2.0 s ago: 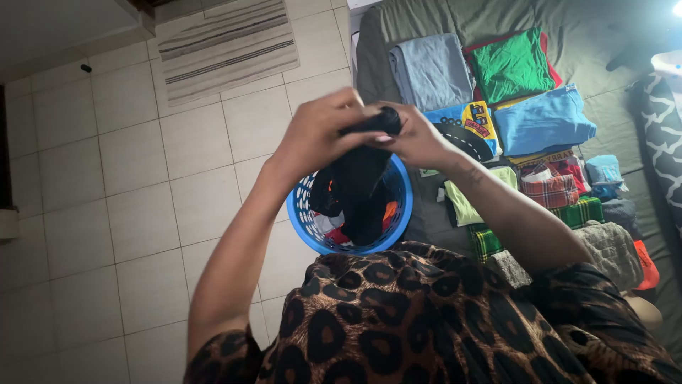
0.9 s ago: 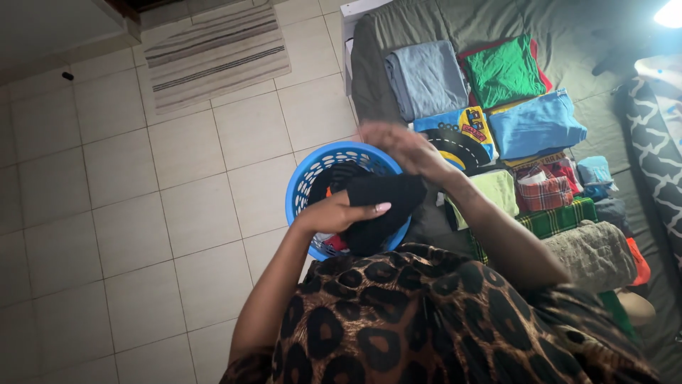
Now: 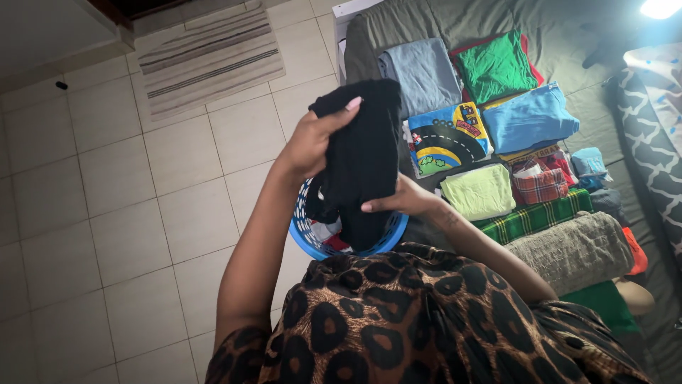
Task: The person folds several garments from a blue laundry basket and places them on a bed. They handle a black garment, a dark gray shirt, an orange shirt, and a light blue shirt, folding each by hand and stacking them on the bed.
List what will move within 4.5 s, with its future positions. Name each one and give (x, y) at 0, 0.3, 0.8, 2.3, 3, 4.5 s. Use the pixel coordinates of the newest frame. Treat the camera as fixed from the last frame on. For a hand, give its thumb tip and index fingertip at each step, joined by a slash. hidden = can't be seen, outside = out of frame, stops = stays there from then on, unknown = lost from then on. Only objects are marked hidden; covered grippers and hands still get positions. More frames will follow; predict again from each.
black garment: (362, 147) (353, 160) (358, 204) (355, 155) (365, 155) (362, 204)
left hand: (351, 112)/(360, 99) (334, 91)/(351, 93) (329, 159)/(369, 168) (326, 129)/(348, 129) (308, 171)/(354, 196) (356, 216)/(365, 186)
right hand: (366, 207)/(354, 184) (366, 211)/(357, 192) (375, 211)/(358, 187) (392, 132)/(385, 121) (374, 147)/(369, 144) (402, 195)/(374, 190)

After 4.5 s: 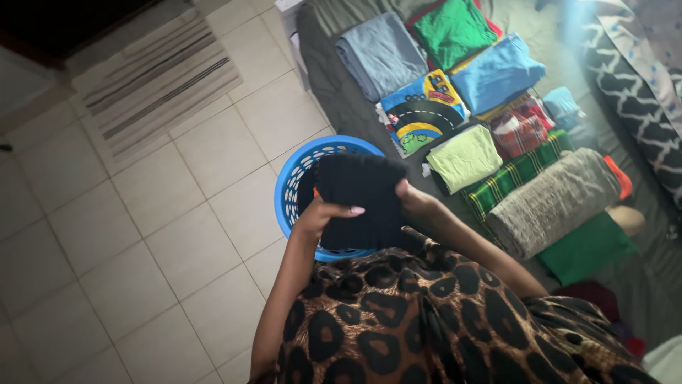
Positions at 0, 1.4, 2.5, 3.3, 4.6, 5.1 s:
black garment: (362, 199) (425, 88) (413, 1) outside stops
left hand: (361, 214)/(361, 181) (396, 117)/(392, 117) (365, 173)/(370, 173) (380, 165)/(380, 168) (312, 268)/(316, 268) (321, 270)/(324, 271)
right hand: (400, 181)/(369, 181) (430, 97)/(427, 94) (418, 14)/(424, 15) (405, 12)/outside (369, 244)/(361, 239) (357, 253)/(357, 246)

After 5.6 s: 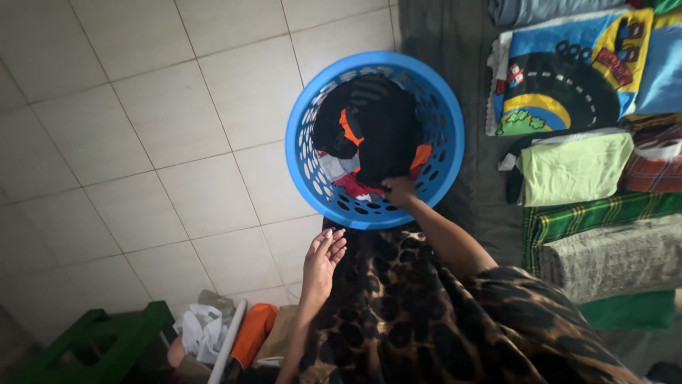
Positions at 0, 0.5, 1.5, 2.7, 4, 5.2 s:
dark gray shirt: (386, 137) (391, 125) (478, 238) (482, 91) (489, 239) (480, 252)
left hand: (330, 234)/(331, 230) (350, 232)/(341, 224) unknown
right hand: (380, 194)/(381, 182) (382, 178)/(380, 170) unknown

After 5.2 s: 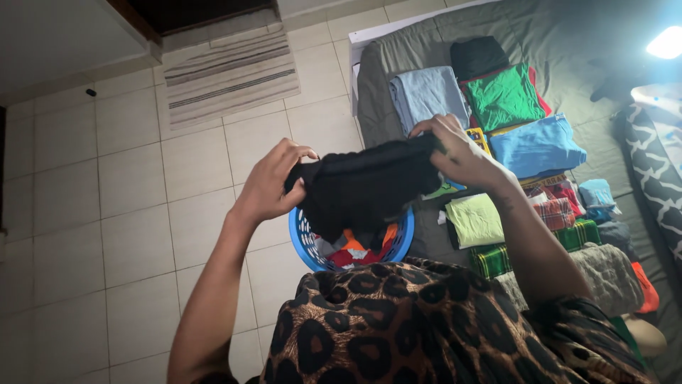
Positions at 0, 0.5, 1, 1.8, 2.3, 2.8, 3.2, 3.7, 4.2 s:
dark gray shirt: (364, 183) (362, 166) (341, 140) (349, 181) (353, 159) (360, 190) (362, 179) (359, 175) (363, 199)
left hand: (307, 183)/(314, 157) (306, 168)/(311, 150) (268, 110)/(266, 99) (277, 165)/(286, 170) (300, 164)/(292, 161) (346, 147)/(351, 157) (370, 167)/(370, 179) (380, 194)/(377, 176) (366, 196)/(352, 174)
right hand: (428, 153)/(412, 133) (419, 147)/(406, 134) (420, 98)/(401, 71) (411, 149)/(403, 135) (413, 123)/(414, 127) (375, 147)/(375, 153) (377, 162)/(374, 163) (362, 176)/(367, 164) (367, 178)/(358, 175)

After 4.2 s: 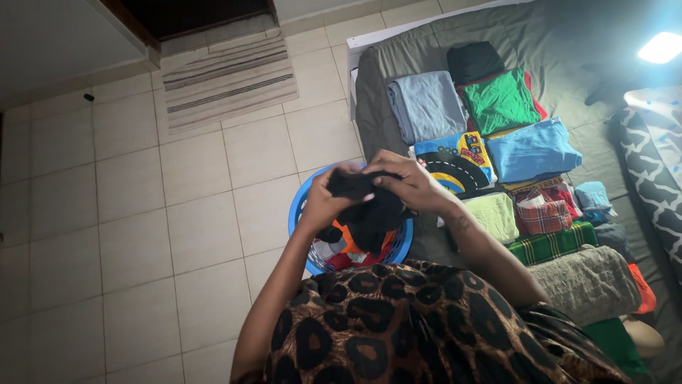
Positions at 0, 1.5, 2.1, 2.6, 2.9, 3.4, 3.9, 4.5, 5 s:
dark gray shirt: (368, 201) (351, 207) (366, 200) (372, 200) (379, 200) (369, 202) (377, 210) (372, 228) (355, 219)
left hand: (370, 198)/(356, 176) (318, 179)/(323, 176) (324, 178)/(326, 176) (329, 180)/(331, 175) (346, 178)/(350, 171) (343, 186)/(351, 178) (357, 197)/(365, 192) (346, 209)/(355, 196) (340, 195)/(348, 184)
right hand: (371, 180)/(362, 177) (408, 208)/(402, 202) (427, 189)/(427, 145) (435, 185)/(451, 144) (432, 170)/(418, 178) (426, 184)/(419, 173) (412, 198)/(415, 174) (373, 212)/(359, 203) (382, 215)/(377, 206)

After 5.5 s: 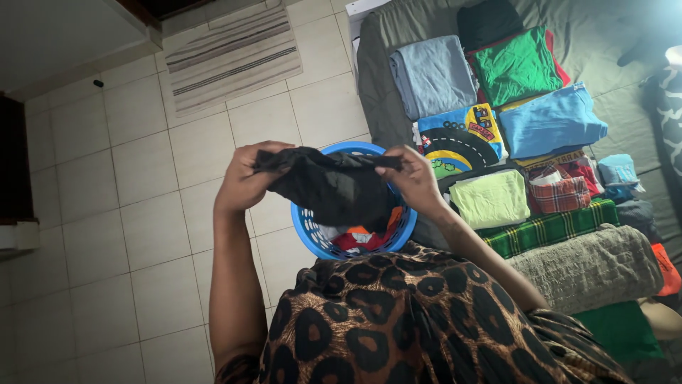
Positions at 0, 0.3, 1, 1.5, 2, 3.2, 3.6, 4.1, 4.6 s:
dark gray shirt: (336, 187) (338, 177) (345, 178) (344, 182) (340, 166) (338, 151) (337, 141) (343, 165) (355, 176)
left hand: (293, 165)/(297, 149) (304, 154)/(309, 145) (307, 171)/(319, 162) (308, 171)/(323, 151) (304, 167)/(311, 147) (301, 136)/(328, 130) (297, 130)/(315, 135) (325, 137)/(334, 150) (330, 150)/(321, 113)
right hand: (379, 170)/(383, 157) (399, 161)/(386, 138) (389, 150)/(387, 136) (387, 159)/(374, 153) (365, 158)/(376, 150) (353, 163)/(348, 122) (350, 134)/(352, 138) (357, 151)/(353, 143) (364, 190)/(352, 131)

